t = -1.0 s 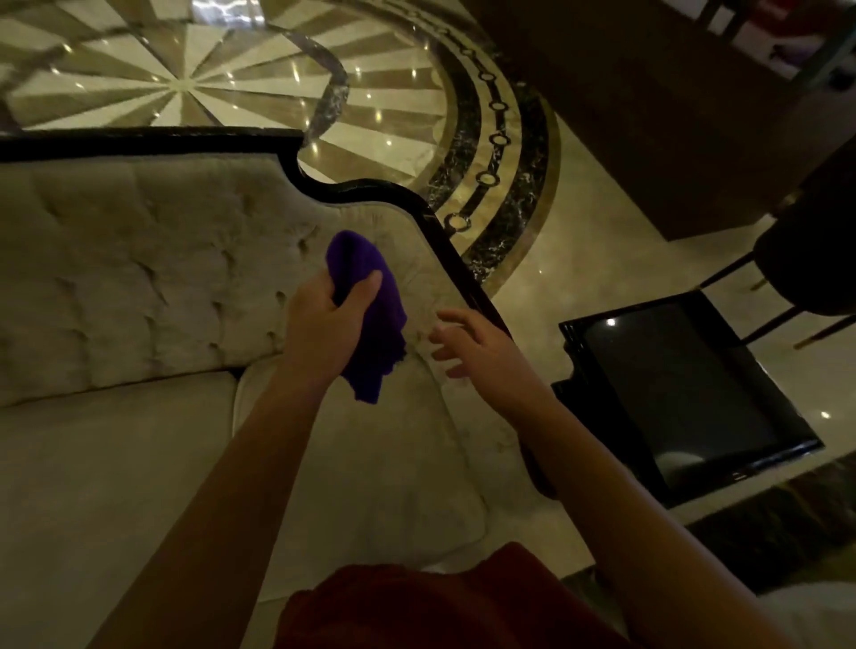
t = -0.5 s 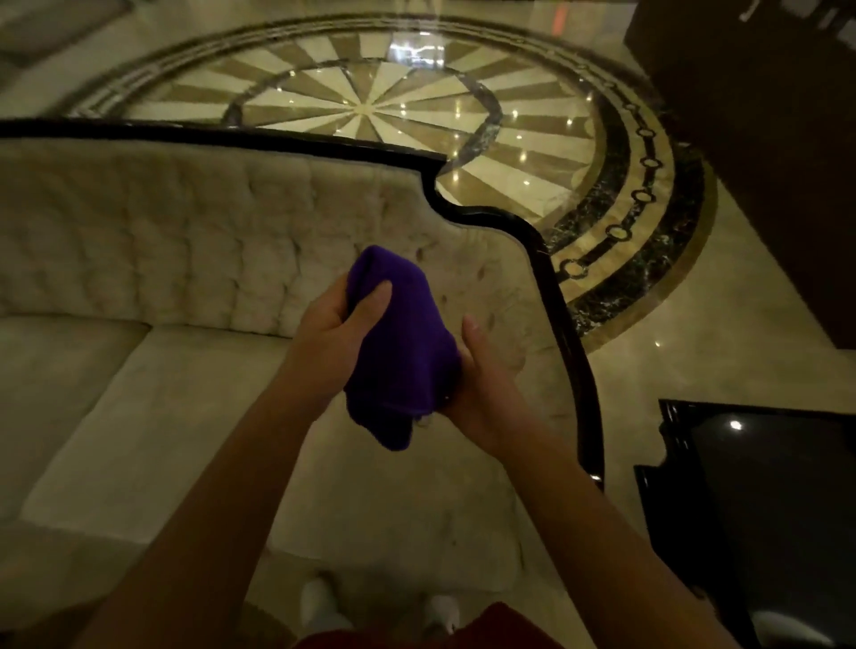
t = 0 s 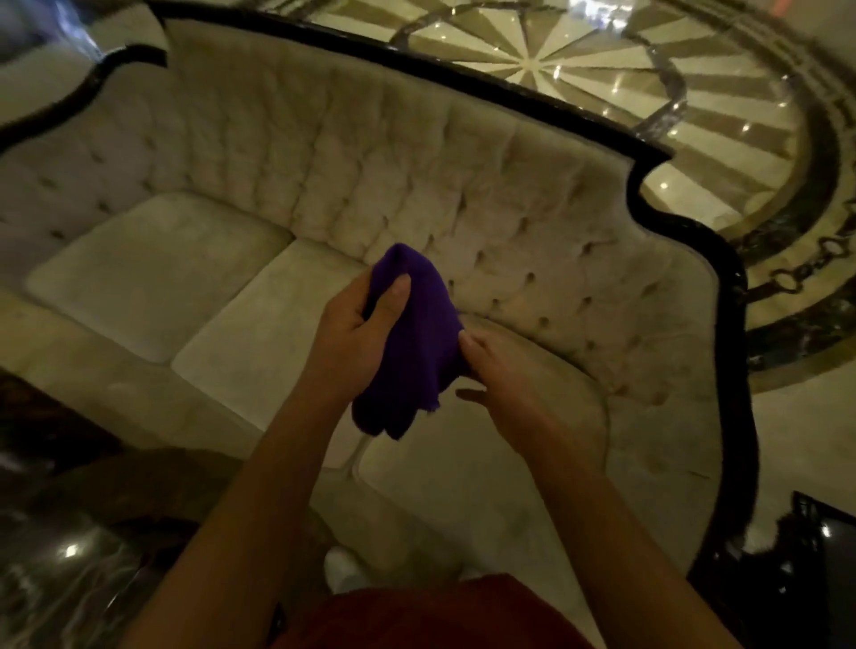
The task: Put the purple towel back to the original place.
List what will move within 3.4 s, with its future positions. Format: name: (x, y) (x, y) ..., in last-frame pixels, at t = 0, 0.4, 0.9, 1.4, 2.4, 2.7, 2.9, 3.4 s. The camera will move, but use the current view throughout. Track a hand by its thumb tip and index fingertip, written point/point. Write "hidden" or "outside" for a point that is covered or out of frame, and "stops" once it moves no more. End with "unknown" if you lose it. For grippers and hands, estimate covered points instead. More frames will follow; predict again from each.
purple towel: (408, 340) (195, 329) outside outside outside outside (3, 598) (54, 586)
left hand: (402, 269)/(419, 266) (116, 274)/(163, 270) outside outside outside outside (7, 620)/(25, 616) (50, 624)/(71, 618)
right hand: (457, 327)/(446, 332) (255, 316)/(234, 337) (30, 349)/(65, 340) outside outside outside outside (17, 593)/(29, 579)

